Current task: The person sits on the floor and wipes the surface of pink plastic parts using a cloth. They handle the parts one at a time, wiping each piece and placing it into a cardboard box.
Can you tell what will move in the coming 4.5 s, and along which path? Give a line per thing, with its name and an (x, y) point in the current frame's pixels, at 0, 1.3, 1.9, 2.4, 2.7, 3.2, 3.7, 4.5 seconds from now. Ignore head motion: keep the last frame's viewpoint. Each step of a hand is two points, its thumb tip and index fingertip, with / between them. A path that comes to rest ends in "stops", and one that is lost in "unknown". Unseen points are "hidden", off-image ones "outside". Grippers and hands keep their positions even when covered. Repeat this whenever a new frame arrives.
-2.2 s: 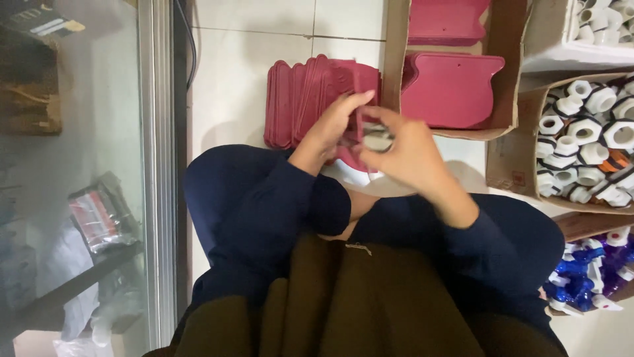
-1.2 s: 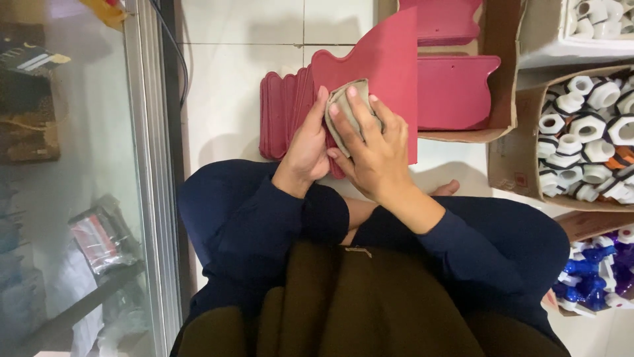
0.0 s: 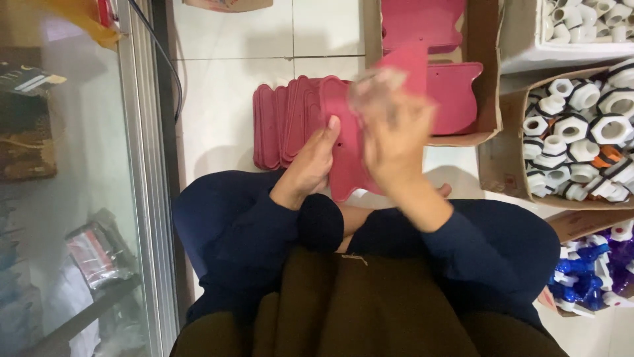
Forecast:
beige wiping cloth: (377, 91) (357, 103) (378, 86) (325, 130) (401, 76) (416, 123) (441, 146) (378, 95)
pink plastic plate: (371, 121) (352, 89) (311, 74) (297, 62) (296, 64) (323, 60) (369, 83) (372, 106)
left hand: (338, 115)/(348, 136) (306, 98)/(337, 92) (255, 81)/(288, 60) (231, 82)/(265, 60) (233, 80)/(263, 54) (280, 110)/(292, 91) (268, 90)/(296, 65) (330, 109)/(351, 108)
right hand: (377, 106)/(370, 85) (356, 122)/(346, 111) (377, 104)/(361, 91) (337, 144)/(319, 134) (419, 90)/(401, 73) (428, 109)/(413, 109) (414, 117)/(406, 103) (377, 113)/(368, 90)

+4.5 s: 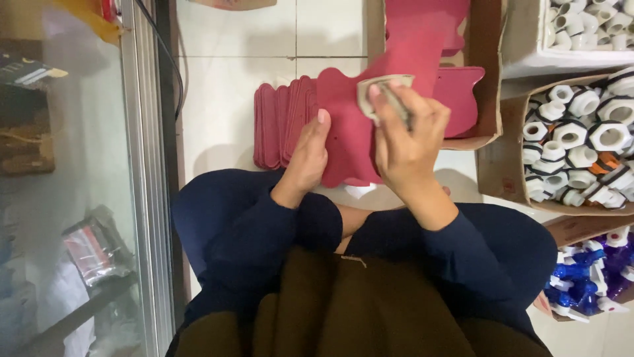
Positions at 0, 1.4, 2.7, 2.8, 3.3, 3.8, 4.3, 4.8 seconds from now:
beige wiping cloth: (383, 96) (410, 83) (379, 101) (392, 92) (357, 114) (404, 105) (447, 97) (414, 49)
pink plastic plate: (376, 107) (357, 109) (333, 86) (350, 100) (356, 100) (318, 83) (432, 40) (443, 6)
left hand: (334, 109)/(355, 109) (300, 89)/(342, 91) (261, 76)/(308, 67) (290, 81)/(331, 78) (298, 89)/(329, 91) (282, 96)/(298, 80) (292, 102)/(284, 68) (277, 94)/(296, 74)
right hand: (381, 114)/(373, 91) (400, 101)/(395, 80) (381, 116)/(368, 101) (391, 109)/(378, 93) (359, 133)/(348, 124) (328, 163)/(349, 157) (433, 82)/(442, 90) (431, 39)/(423, 53)

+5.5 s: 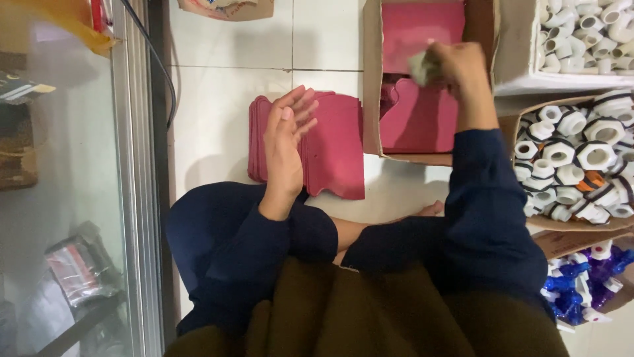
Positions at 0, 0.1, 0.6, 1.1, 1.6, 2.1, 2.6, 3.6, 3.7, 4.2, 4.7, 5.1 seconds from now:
beige wiping cloth: (423, 67) (439, 64) (414, 75) (414, 83) (414, 92) (413, 103) (420, 142) (424, 130) (404, 127) (346, 134) (369, 127) (552, 80)
pink plastic plate: (334, 145) (334, 145) (334, 145) (334, 145) (334, 145) (334, 145) (335, 149) (341, 152) (340, 135) (363, 132) (391, 131) (392, 143)
left hand: (286, 109)/(302, 89) (290, 108)/(306, 89) (299, 109)/(309, 91) (302, 109)/(308, 91) (301, 108)/(306, 89) (263, 97)/(269, 80) (338, 160)/(313, 134) (312, 135)/(306, 139) (315, 128)/(310, 132) (333, 128)/(357, 125) (342, 139)/(363, 132) (344, 144)/(360, 135)
right hand: (426, 40)/(427, 56) (440, 44)/(449, 60) (409, 73)/(425, 62) (407, 68)/(421, 55) (409, 59)/(421, 54) (402, 97)/(412, 70) (426, 120)/(415, 123) (438, 110)/(424, 112) (421, 117)/(406, 99) (333, 164)/(332, 132) (368, 146)/(361, 122) (551, 90)/(556, 58)

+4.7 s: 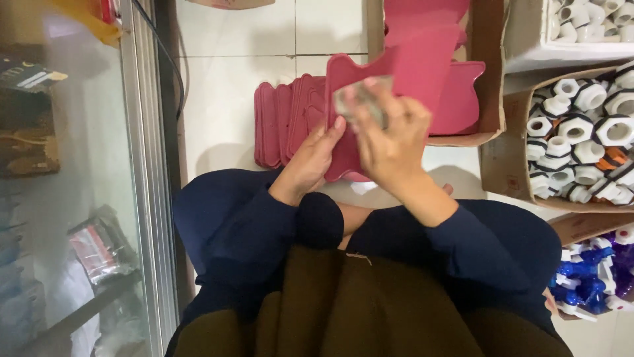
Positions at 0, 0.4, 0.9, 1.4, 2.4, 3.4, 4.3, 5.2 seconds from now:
beige wiping cloth: (363, 99) (551, 40) (379, 88) (325, 134) (357, 116) (409, 160) (357, 116) (375, 94)
pink plastic plate: (386, 104) (387, 117) (377, 140) (363, 104) (324, 87) (356, 136) (386, 104) (396, 127)
left hand: (337, 113)/(359, 107) (338, 118)/(357, 111) (346, 130)/(360, 111) (299, 101)/(341, 104) (262, 73)/(308, 71) (310, 101)/(315, 115) (356, 163)/(366, 122) (363, 172)/(374, 130)
right hand: (361, 119)/(354, 94) (549, 49)/(556, 17) (366, 109)/(364, 85) (322, 154)/(312, 138) (358, 133)/(345, 118) (409, 177)/(387, 163) (349, 133)/(348, 108) (362, 114)/(355, 95)

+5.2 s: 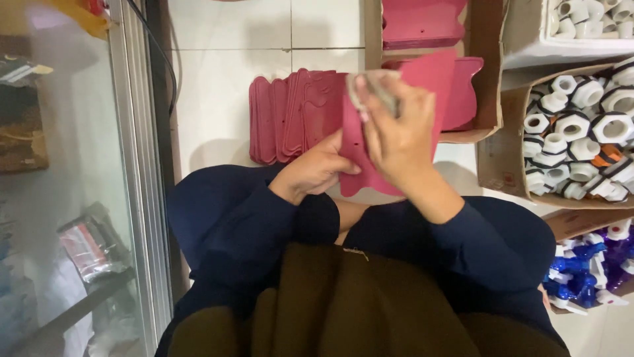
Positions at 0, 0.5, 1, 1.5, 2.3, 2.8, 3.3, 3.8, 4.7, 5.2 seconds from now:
beige wiping cloth: (373, 91) (419, 69) (355, 112) (383, 92) (427, 93) (464, 83) (449, 43) (432, 52) (426, 115) (451, 100)
pink plastic plate: (394, 124) (365, 98) (351, 76) (311, 62) (354, 75) (468, 28) outside (424, 9) (423, 22) (423, 22)
pink plastic plate: (323, 111) (323, 111) (323, 111) (323, 111) (323, 111) (323, 111) (323, 111) (323, 111) (323, 111) (346, 139)
left hand: (360, 169)/(372, 127) (342, 153)/(342, 125) (304, 89)/(345, 90) (253, 69)/(297, 58) (338, 115)/(355, 82) (348, 120)/(326, 68) (334, 109)/(325, 76) (334, 109)/(326, 77) (335, 130)/(300, 111) (317, 120)/(296, 110)
right hand: (360, 112)/(353, 92) (410, 87)/(410, 54) (323, 159)/(311, 143) (375, 108)/(367, 88) (448, 80)/(438, 102) (494, 52)/(486, 73) outside/(484, 29) (418, 55)/(441, 27) (435, 82)/(408, 73) (476, 66)/(454, 76)

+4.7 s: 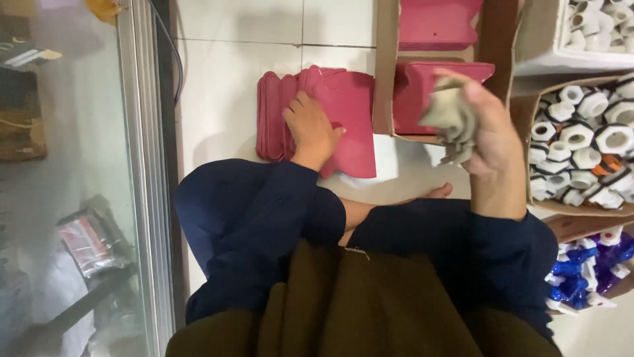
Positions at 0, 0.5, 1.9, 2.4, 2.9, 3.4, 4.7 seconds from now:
beige wiping cloth: (449, 117) (469, 103) (525, 47) (425, 71) (484, 48) (370, 104) (343, 134)
pink plastic plate: (345, 123) (350, 127) (421, 126) (397, 122) (405, 124) (399, 118) (365, 83)
left hand: (344, 127)/(309, 107) (327, 116)/(306, 106) (358, 109)/(367, 134) (347, 108)/(360, 128) (353, 105)/(366, 126) (358, 94)/(369, 96) (295, 74)/(325, 77)
right hand: (463, 85)/(431, 74) (497, 70)/(473, 79) (520, 59)/(524, 30) (418, 84)/(409, 74) (472, 66)/(474, 48) (361, 115)/(355, 97) (340, 148)/(334, 132)

